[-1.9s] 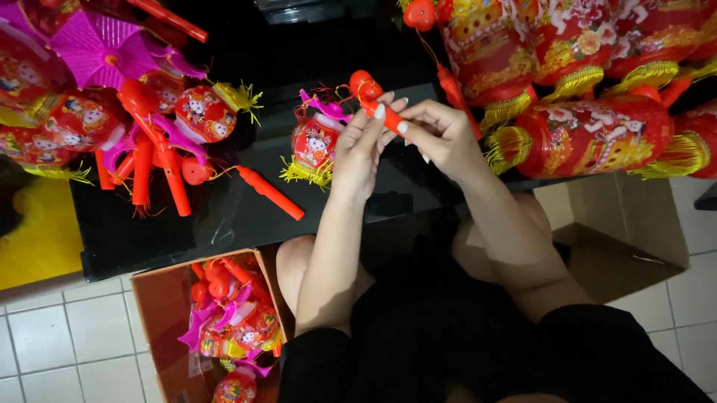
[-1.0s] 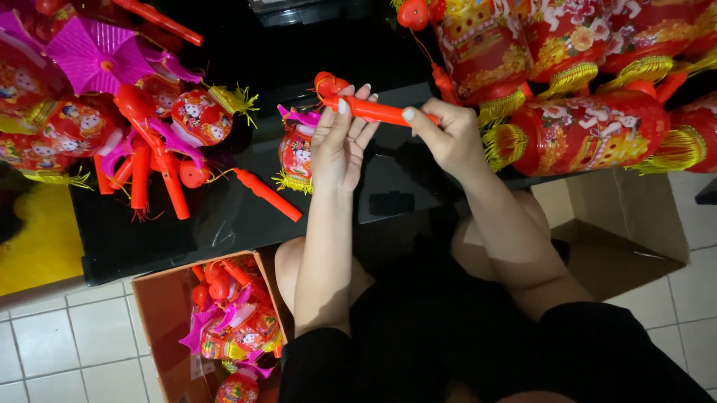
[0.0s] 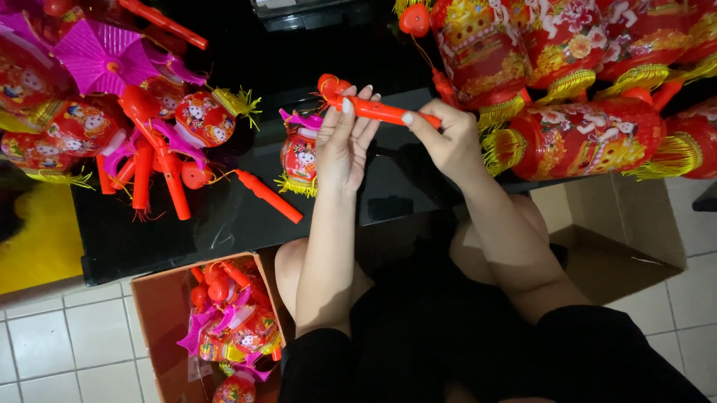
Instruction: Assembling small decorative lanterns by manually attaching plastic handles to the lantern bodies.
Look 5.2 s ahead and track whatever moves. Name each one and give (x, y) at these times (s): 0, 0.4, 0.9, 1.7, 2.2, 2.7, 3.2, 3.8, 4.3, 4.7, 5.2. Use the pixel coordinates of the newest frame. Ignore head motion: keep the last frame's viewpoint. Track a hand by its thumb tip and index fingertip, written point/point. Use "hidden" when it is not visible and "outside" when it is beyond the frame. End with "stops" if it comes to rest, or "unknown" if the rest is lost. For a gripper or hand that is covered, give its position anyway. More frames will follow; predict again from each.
small red lantern with pink roof: (300, 157) (302, 156) (301, 159) (302, 157) (303, 158) (302, 156) (300, 157) (302, 161) (315, 160) stops
red plastic handle tube: (391, 114) (393, 117) (396, 115) (399, 115) (401, 116) (403, 114) (373, 162) (375, 176) (414, 132) (413, 141) (420, 144)
left hand: (347, 103)/(354, 87) (346, 104)/(354, 88) (346, 105)/(355, 87) (351, 104)/(359, 88) (353, 104)/(361, 89) (342, 102)/(355, 87) (326, 104)/(344, 93) (330, 105)/(350, 95) (394, 119)/(403, 123) (394, 114)/(404, 124) (388, 114)/(398, 124)
right hand: (406, 117)/(412, 127) (412, 116)/(409, 112) (417, 106)/(417, 134) (411, 112)/(414, 126) (406, 115)/(412, 121) (404, 121)/(415, 105) (398, 160)/(369, 176) (395, 177)/(367, 190) (414, 129)/(421, 110) (409, 135)/(414, 122) (421, 144)/(427, 124)

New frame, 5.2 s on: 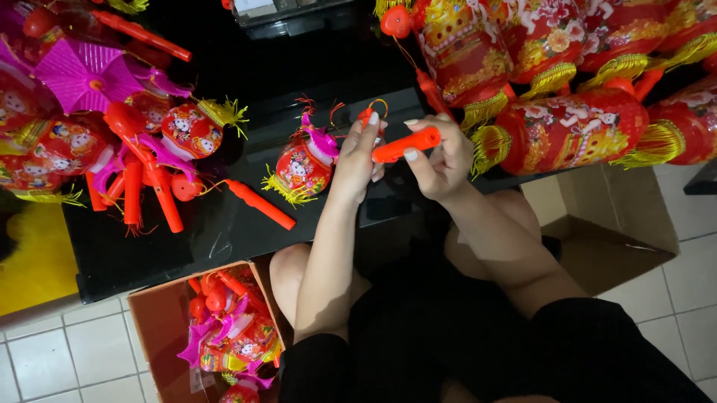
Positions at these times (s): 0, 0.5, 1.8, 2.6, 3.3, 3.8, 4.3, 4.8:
small red lantern with pink roof: (304, 167) (299, 165) (291, 171) (280, 179) stops
red plastic handle tube: (406, 146) (471, 110) (378, 143) (383, 116) (403, 139) (373, 152) (378, 152) (384, 148)
blue and white battery: hidden hidden (357, 136) (380, 102) (381, 110) stops
left hand: (374, 117)/(385, 127) (370, 116)/(381, 124) (336, 116)/(356, 115) (353, 112)/(357, 102) (351, 115)/(354, 110) (336, 115)/(347, 106) (342, 116)/(349, 108) (342, 112)/(351, 103)
right hand: (407, 146)/(412, 125) (465, 101)/(473, 94) (358, 145)/(360, 128) (386, 125)/(390, 101) (393, 142)/(398, 125) (373, 150)/(368, 157) (372, 149)/(371, 147) (372, 147)/(389, 145)

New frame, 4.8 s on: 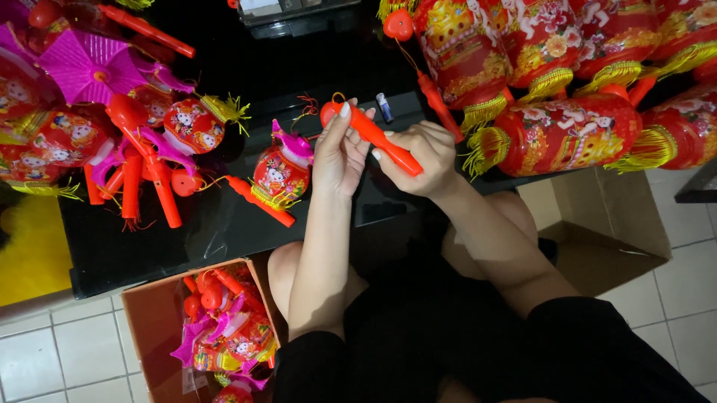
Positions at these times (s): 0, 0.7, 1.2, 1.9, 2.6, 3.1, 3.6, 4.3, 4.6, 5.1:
small red lantern with pink roof: (282, 172) (282, 173) (283, 174) (283, 172) (283, 168) (287, 168) (289, 166) (294, 159) stops
red plastic handle tube: (387, 146) (394, 135) (395, 137) (396, 134) (388, 127) (388, 125) (387, 129) (388, 124) (391, 122) (394, 121)
left hand: (346, 109)/(354, 101) (351, 110)/(354, 97) (349, 112)/(350, 100) (347, 113)/(346, 97) (340, 108)/(342, 94) (348, 109)/(347, 93) (349, 110)/(348, 96) (355, 111)/(354, 95) stops
right hand: (376, 143)/(392, 141) (382, 139)/(397, 131) (386, 136)/(401, 135) (394, 131)/(403, 132) (386, 130)/(392, 118) (394, 128)/(394, 131) (383, 134)/(388, 123) (384, 135)/(390, 120) (389, 129)/(390, 128) (389, 134)/(394, 117)

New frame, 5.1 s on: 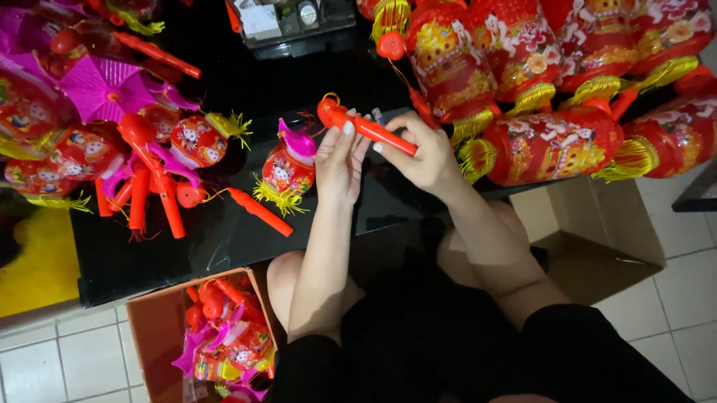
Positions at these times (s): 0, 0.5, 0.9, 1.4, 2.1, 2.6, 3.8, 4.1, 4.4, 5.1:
small red lantern with pink roof: (289, 169) (290, 168) (290, 168) (295, 165) (296, 162) (297, 160) (298, 158) (298, 161) (347, 146) (219, 242)
red plastic handle tube: (385, 135) (380, 141) (377, 149) (377, 141) (379, 150) (377, 142) (374, 147) (369, 142) (385, 154) (264, 197)
left hand: (351, 127)/(352, 114) (348, 127)/(354, 111) (349, 129)/(355, 109) (356, 130)/(358, 110) (358, 131)/(360, 111) (355, 130)/(357, 111) (358, 135)/(358, 119) (364, 146)/(363, 128) (317, 197)/(285, 153) (231, 246)/(184, 224)
right hand: (381, 148)/(385, 132) (374, 144)/(380, 137) (380, 138)/(376, 159) (371, 159)/(377, 133) (382, 136)/(370, 148) (367, 152)/(376, 128) (366, 158)/(364, 145) (378, 156)/(370, 159) (394, 160)/(369, 127) (280, 191)/(259, 188)

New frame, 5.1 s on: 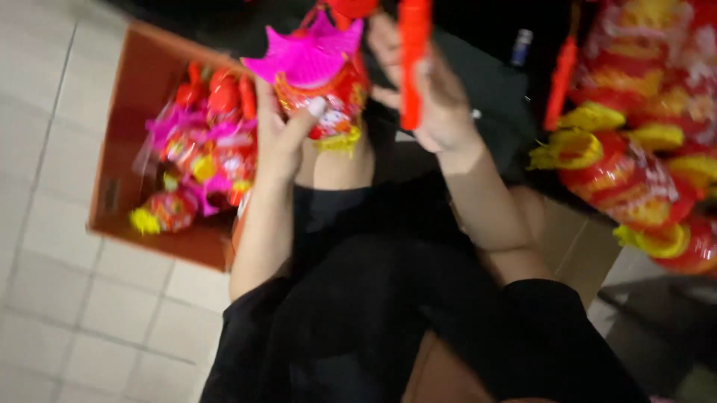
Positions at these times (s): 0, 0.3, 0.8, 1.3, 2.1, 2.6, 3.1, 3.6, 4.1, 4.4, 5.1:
small red lantern with pink roof: (319, 90) (218, 149) (179, 148) stops
red plastic handle tube: (412, 62) (249, 122) (233, 158) hidden hidden (272, 162) stops
red lantern with pink roof and handle: hidden hidden hidden hidden hidden hidden (521, 77) (493, 66) (487, 63) (483, 62) (530, 58)
left hand: (321, 103)/(283, 54) (203, 139)/(195, 135) (188, 172)/(139, 181) (294, 39)/(236, 16) unknown
right hand: (422, 67)/(388, 56) (234, 118)/(223, 102) (228, 181)/(242, 178) (334, 161)/(332, 151) (460, 129)/(455, 123) (498, 116)/(561, 26) (525, 104)/(546, 59) (512, 82)/(529, 50) (449, 120)/(461, 108) (444, 119)/(467, 114) (471, 86)/(495, 99)

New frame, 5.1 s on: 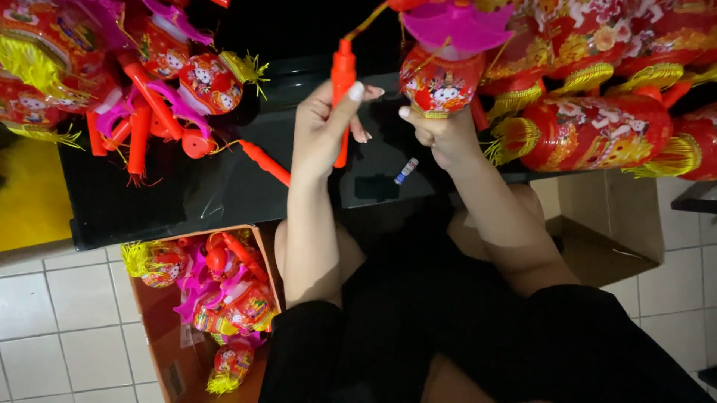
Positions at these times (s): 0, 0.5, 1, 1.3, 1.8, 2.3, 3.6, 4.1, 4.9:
red lantern with pink roof and handle: (444, 65) (430, 82) (435, 74) (409, 85) (411, 72) (383, 74) (409, 108) (414, 113) (400, 100)
left hand: (361, 88)/(369, 89) (391, 97)/(363, 106) (388, 99)/(363, 105) (393, 94)/(353, 99) (417, 111)/(377, 92) (393, 111)/(359, 64) (395, 156)/(362, 116) (398, 162)/(372, 113) (390, 141)/(376, 73)
right hand: (400, 110)/(428, 114) (391, 116)/(410, 116) (394, 109)/(407, 107) (382, 123)/(393, 97) (382, 119)/(388, 92) (427, 106)/(425, 55) (456, 97)/(435, 60) (464, 103)/(442, 76) (438, 88)/(440, 68)

